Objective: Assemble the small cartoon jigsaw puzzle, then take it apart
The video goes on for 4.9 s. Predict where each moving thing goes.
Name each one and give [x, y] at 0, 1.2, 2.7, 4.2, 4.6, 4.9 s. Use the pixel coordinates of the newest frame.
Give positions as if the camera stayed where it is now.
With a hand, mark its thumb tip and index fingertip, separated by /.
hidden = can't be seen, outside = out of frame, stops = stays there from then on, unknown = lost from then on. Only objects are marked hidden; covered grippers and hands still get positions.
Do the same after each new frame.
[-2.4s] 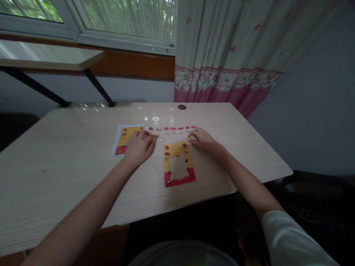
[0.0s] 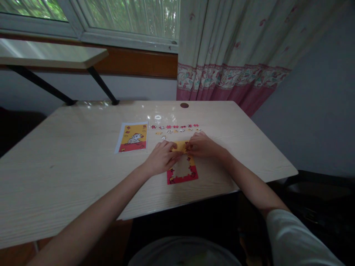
yellow puzzle piece: [158, 134] [158, 134] [157, 133] [179, 152] [177, 154] [177, 154]
left hand: [178, 159]/[182, 154] [166, 158]/[168, 148] [158, 133]/[157, 133] [177, 152]/[176, 151] [169, 149]/[171, 146] [170, 151]/[170, 147]
right hand: [187, 154]/[189, 150] [192, 153]/[188, 145] [199, 136]/[198, 136] [183, 153]/[183, 152] [184, 154]/[184, 154] [181, 156]/[182, 156]

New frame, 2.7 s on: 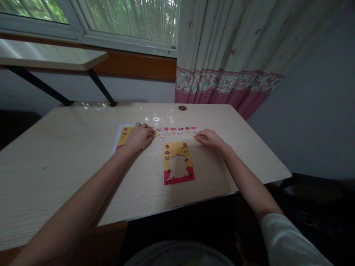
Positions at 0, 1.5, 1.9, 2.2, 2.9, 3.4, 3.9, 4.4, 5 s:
yellow puzzle piece: [155, 135] [176, 154] [175, 156] stops
left hand: [155, 135]/[154, 135] [175, 154]/[173, 153] [167, 151]/[168, 148] [167, 153]/[167, 149] [170, 156]/[170, 151] [169, 155]/[169, 148] [167, 156]/[165, 146] [168, 158]/[163, 149] [168, 158]/[163, 151]
right hand: [196, 138]/[195, 139] [180, 155]/[180, 154] [181, 157]/[181, 156] [178, 158]/[179, 158] [178, 158]/[179, 159] [180, 161]/[177, 160] [189, 156]/[187, 147] stops

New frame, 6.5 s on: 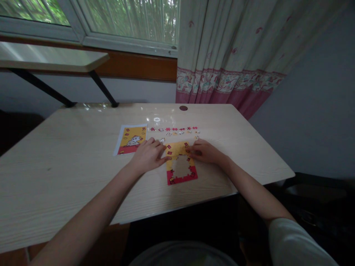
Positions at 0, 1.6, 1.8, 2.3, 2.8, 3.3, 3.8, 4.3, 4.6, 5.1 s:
white cartoon puzzle piece: [161, 130] [163, 131] [177, 148] [179, 155] [184, 148] [180, 157] stops
left hand: [170, 158]/[164, 152] [166, 134]/[166, 134] [173, 148]/[176, 147] [175, 155]/[179, 144] [169, 149]/[172, 145] [170, 158]/[174, 158] [171, 160]/[177, 159] [171, 159]/[177, 158] [163, 152]/[166, 150] [164, 152]/[165, 150]
right hand: [190, 156]/[186, 151] [189, 154]/[186, 150] [186, 154]/[181, 148] [182, 157]/[178, 153] [187, 150]/[185, 146] [183, 159]/[183, 157] [183, 159]/[183, 157] [185, 157]/[183, 156] [191, 152]/[190, 148] [190, 156]/[189, 151]

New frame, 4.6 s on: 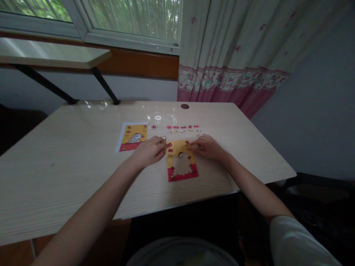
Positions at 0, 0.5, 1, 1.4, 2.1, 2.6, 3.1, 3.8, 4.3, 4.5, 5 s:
white and yellow puzzle piece: [199, 131] [199, 131] [199, 131] [199, 131] [200, 132] [202, 132] [187, 141] [182, 144] [186, 155] stops
left hand: [164, 150]/[167, 148] [165, 150]/[166, 148] [158, 141]/[156, 141] [158, 142]/[159, 140] [159, 142]/[160, 140] [159, 141]/[160, 139] [177, 146]/[179, 146] [178, 146]/[179, 147] [170, 153]/[177, 152] [173, 156]/[179, 156] [175, 157]/[182, 156]
right hand: [192, 151]/[191, 146] [191, 154]/[190, 149] [198, 141]/[198, 140] [204, 135]/[202, 135] [202, 133]/[201, 132] [203, 132]/[204, 132] [188, 141]/[190, 138] [187, 145]/[186, 145] [189, 154]/[193, 154] stops

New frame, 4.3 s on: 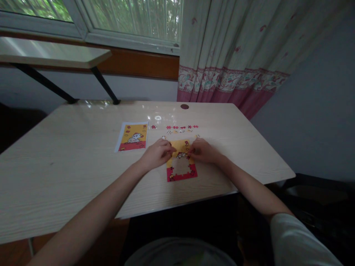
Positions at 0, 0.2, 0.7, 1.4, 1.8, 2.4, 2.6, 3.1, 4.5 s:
left hand: [169, 153]/[176, 152] [172, 156]/[179, 156] [174, 157]/[181, 157] [169, 152]/[172, 146] [169, 157]/[170, 146] [170, 156]/[171, 146] [170, 156]/[171, 146] [170, 156]/[171, 145] [163, 144]/[162, 139]
right hand: [189, 154]/[192, 155] [188, 154]/[192, 155] [188, 155]/[190, 155] [192, 148]/[190, 146] [190, 153]/[188, 145] [190, 156]/[187, 153] [189, 158]/[186, 156] [189, 157]/[186, 153] [192, 139]/[189, 138]

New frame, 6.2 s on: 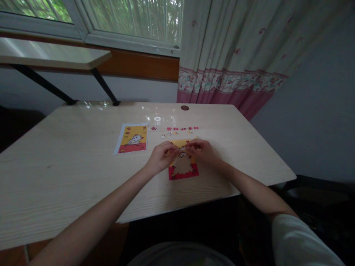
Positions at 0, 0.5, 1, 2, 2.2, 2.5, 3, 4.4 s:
black and white striped puzzle piece: [183, 149] [182, 153] [182, 157] [181, 159] [181, 160] [180, 159] [179, 159] [186, 157]
left hand: [179, 151]/[178, 153] [178, 150]/[178, 153] [172, 160]/[176, 159] [173, 161]/[176, 161] [170, 160]/[175, 158] [167, 158]/[171, 158] [167, 157]/[169, 159] [173, 161]/[181, 159]
right hand: [186, 148]/[186, 148] [187, 151]/[188, 151] [186, 158]/[187, 159] [186, 160]/[187, 161] [186, 161]/[188, 161] [184, 160]/[186, 160] [181, 159]/[183, 159] [191, 156]/[191, 157]

